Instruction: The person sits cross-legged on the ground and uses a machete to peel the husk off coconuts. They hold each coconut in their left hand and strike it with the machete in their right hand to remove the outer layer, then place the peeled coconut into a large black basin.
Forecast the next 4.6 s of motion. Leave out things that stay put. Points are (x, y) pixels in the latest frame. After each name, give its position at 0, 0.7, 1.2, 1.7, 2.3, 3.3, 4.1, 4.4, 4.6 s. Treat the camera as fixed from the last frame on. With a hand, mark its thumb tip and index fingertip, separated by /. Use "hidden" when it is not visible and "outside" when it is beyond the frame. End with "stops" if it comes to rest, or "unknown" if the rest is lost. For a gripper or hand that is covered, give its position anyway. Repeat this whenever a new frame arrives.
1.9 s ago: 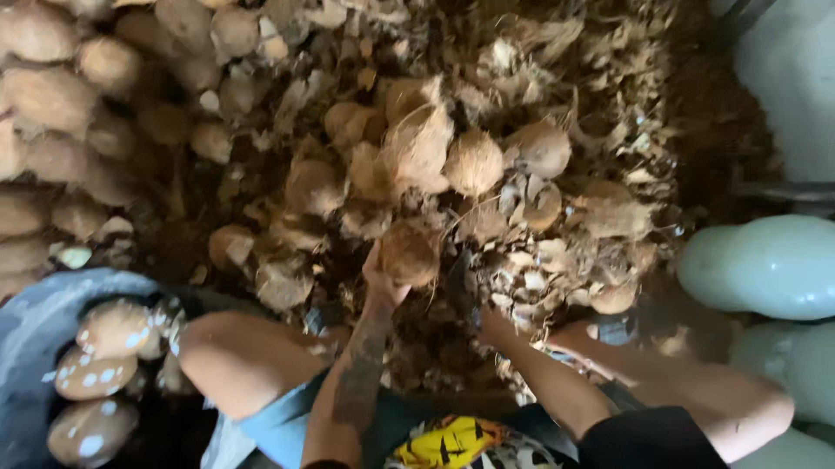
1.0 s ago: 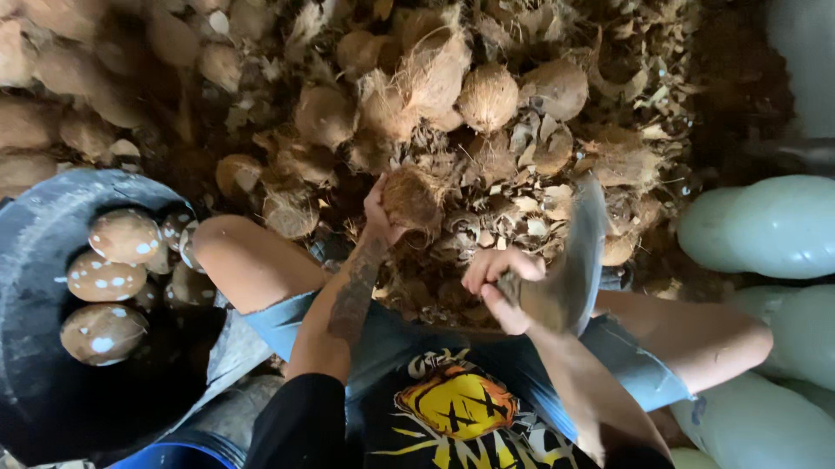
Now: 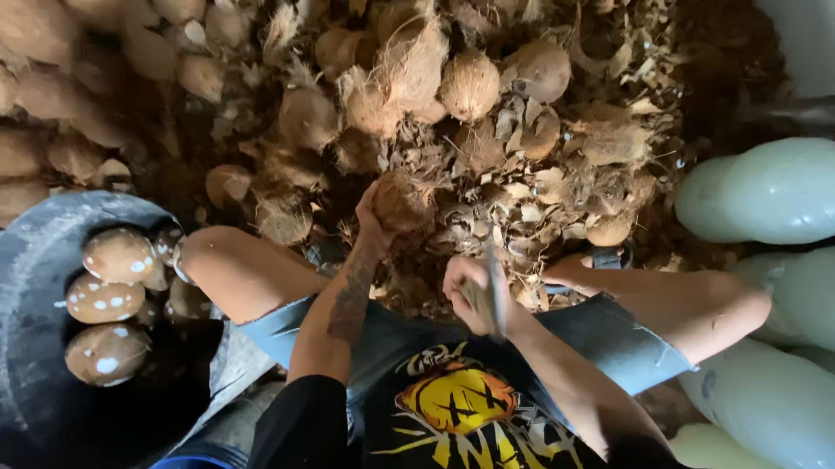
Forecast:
curved steel machete: (493, 280) (430, 236) (432, 230) (438, 245) (563, 364) (466, 205) (444, 243) (468, 221) (476, 278)
left hand: (376, 181)/(395, 182) (376, 181)/(394, 178) (379, 182)/(397, 181) (380, 179)/(399, 179) (384, 185)/(414, 187) (369, 183)/(395, 194) (373, 184)/(394, 184) (374, 179)/(403, 178) (379, 189)/(394, 184)
right hand: (451, 279)/(453, 286) (443, 286)/(442, 284) (437, 291)/(447, 291) (446, 284)/(447, 294) (468, 320)/(470, 326) (458, 277)/(464, 293) (441, 291)/(448, 279) (460, 280)/(464, 274) (454, 279)/(458, 290)

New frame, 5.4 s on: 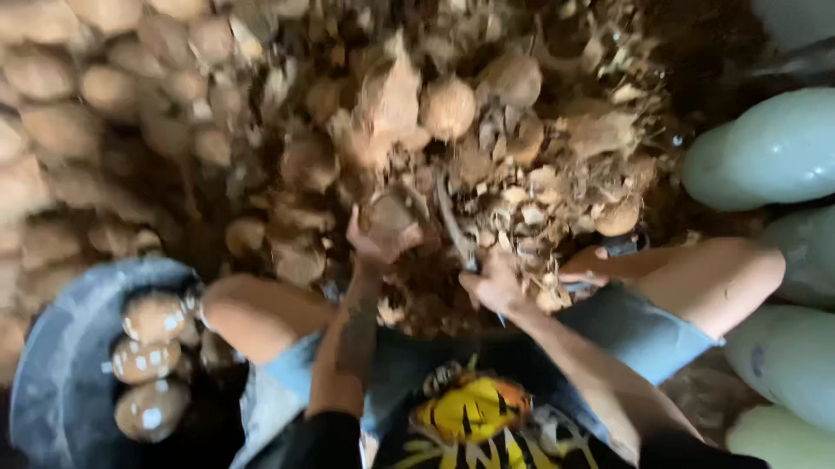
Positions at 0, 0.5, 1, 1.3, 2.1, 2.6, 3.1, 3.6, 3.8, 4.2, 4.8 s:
round brown coconut: (391, 219) (404, 226) (401, 221) (406, 219) (407, 223) (411, 229) (399, 224) (396, 223) (393, 221) (396, 221) (397, 215)
curved steel machete: (454, 228) (451, 242) (446, 244) (443, 256) (519, 257) (453, 227) (446, 237) (442, 242) (441, 225) (437, 239) (455, 247)
left hand: (354, 207)/(381, 196) (374, 212)/(386, 210) (378, 205)/(388, 202) (382, 202)/(396, 202) (383, 212)/(401, 209) (385, 208)/(403, 208) (369, 211)/(394, 199) (364, 207)/(382, 213) (368, 209)/(392, 210) (363, 207)/(387, 200) (364, 206)/(382, 193)
right hand: (466, 294)/(472, 308) (462, 301)/(467, 310) (465, 296)/(468, 309) (452, 329)/(457, 329) (468, 295)/(470, 293) (464, 294)/(469, 298) (457, 293)/(467, 306) (457, 293)/(461, 297) (459, 294)/(463, 298) (453, 290)/(456, 280) (457, 298)/(466, 306)

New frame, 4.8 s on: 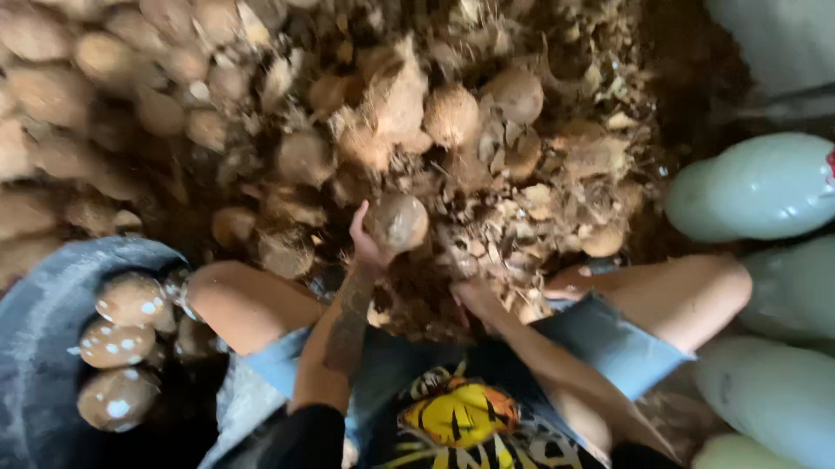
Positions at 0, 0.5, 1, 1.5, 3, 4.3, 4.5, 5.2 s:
curved steel machete: (453, 258) (439, 255) (438, 248) (563, 340) (460, 259) (465, 234) (535, 293) (442, 257)
left hand: (366, 209)/(385, 198) (370, 206)/(385, 204) (366, 206)/(381, 202) (388, 214)/(388, 210) (375, 206)/(394, 201) (374, 212)/(387, 204) (379, 211)/(397, 210) (383, 214)/(399, 214)
right hand: (451, 308)/(458, 317) (447, 307)/(455, 303) (448, 304)/(457, 305) (459, 300)/(462, 300) (448, 304)/(455, 312) (465, 289)/(471, 307) (466, 288)/(490, 237) (457, 305)/(462, 305)

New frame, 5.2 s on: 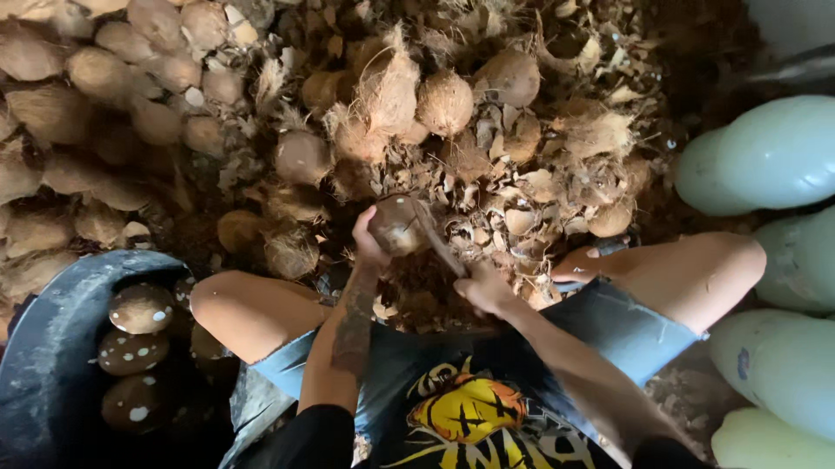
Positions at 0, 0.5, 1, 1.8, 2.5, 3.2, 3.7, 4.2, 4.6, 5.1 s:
round brown coconut: (399, 225) (400, 234) (397, 229) (391, 210) (410, 223) (404, 214) (401, 222) stops
curved steel machete: (440, 245) (480, 300) (523, 314) (461, 237) (458, 233) (443, 245) (466, 227) (458, 252) (495, 313) (574, 309)
left hand: (378, 206)/(394, 204) (377, 213)/(399, 214) (369, 209)/(390, 205) (348, 206)/(378, 187) (388, 206)/(405, 204) (383, 204)/(392, 211) (373, 213)/(390, 204) (381, 205)/(393, 207) (380, 209)/(394, 212) (388, 209)/(395, 207)
right hand: (457, 293)/(462, 292) (462, 293)/(464, 294) (450, 297)/(452, 289) (466, 285)/(466, 293) (473, 291)/(475, 296) (452, 317)/(454, 323) (471, 285)/(475, 298) (455, 296)/(462, 287) (456, 291)/(457, 288) (470, 298)/(469, 288)

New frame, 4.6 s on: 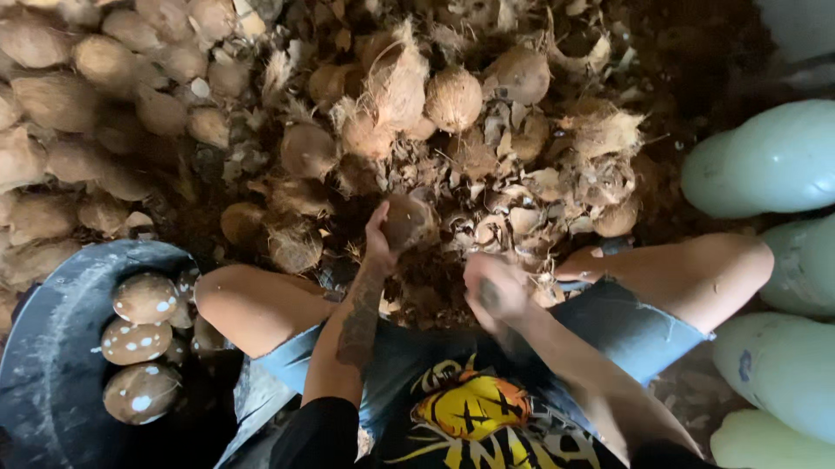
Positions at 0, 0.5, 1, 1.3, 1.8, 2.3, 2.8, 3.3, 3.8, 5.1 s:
round brown coconut: (408, 223) (408, 222) (402, 214) (403, 219) (404, 218) (396, 206) (406, 218) (408, 221) (399, 214) (404, 201)
curved steel machete: (498, 313) (579, 312) (517, 267) (445, 246) (487, 330) (439, 276) (462, 252) (489, 229) (455, 231) (475, 245)
left hand: (386, 205)/(399, 208) (394, 205)/(400, 203) (388, 202)/(384, 194) (398, 209)/(387, 196) (386, 198)/(397, 203) (373, 193)/(388, 194) (384, 196)/(403, 197) (383, 195)/(406, 193) (362, 193)/(381, 188) (372, 185)/(389, 177)
right hand: (460, 289)/(461, 287) (474, 297)/(474, 287) (464, 281)/(464, 272) (449, 291)/(448, 288) (462, 288)/(479, 262) (441, 304)/(447, 283) (463, 280)/(467, 279) (478, 279)/(480, 276) (462, 291)/(466, 274) (402, 192)/(418, 179)

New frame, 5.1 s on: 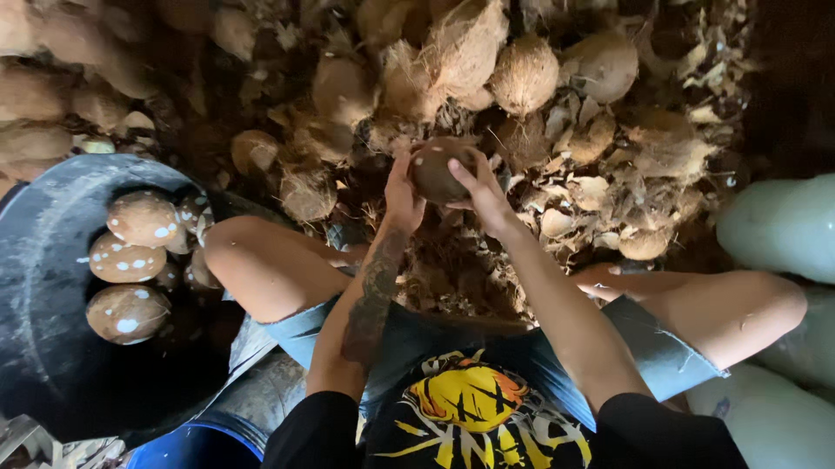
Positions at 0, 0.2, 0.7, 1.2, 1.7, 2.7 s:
round brown coconut: (442, 172) (416, 147) (138, 230) (173, 197) stops
curved steel machete: (500, 231) (501, 233) (501, 233) (501, 233) (501, 233) (504, 195)
left hand: (410, 145)/(429, 139) (355, 132)/(379, 116) (73, 308)/(88, 276) (117, 313)/(131, 296) (119, 247)/(142, 222) (494, 88)/(449, 22)
right hand: (445, 163)/(461, 149) (405, 136)/(431, 107) (147, 250)/(119, 200) (184, 203)/(166, 180) (172, 158)/(144, 142) (504, 247)/(517, 219)

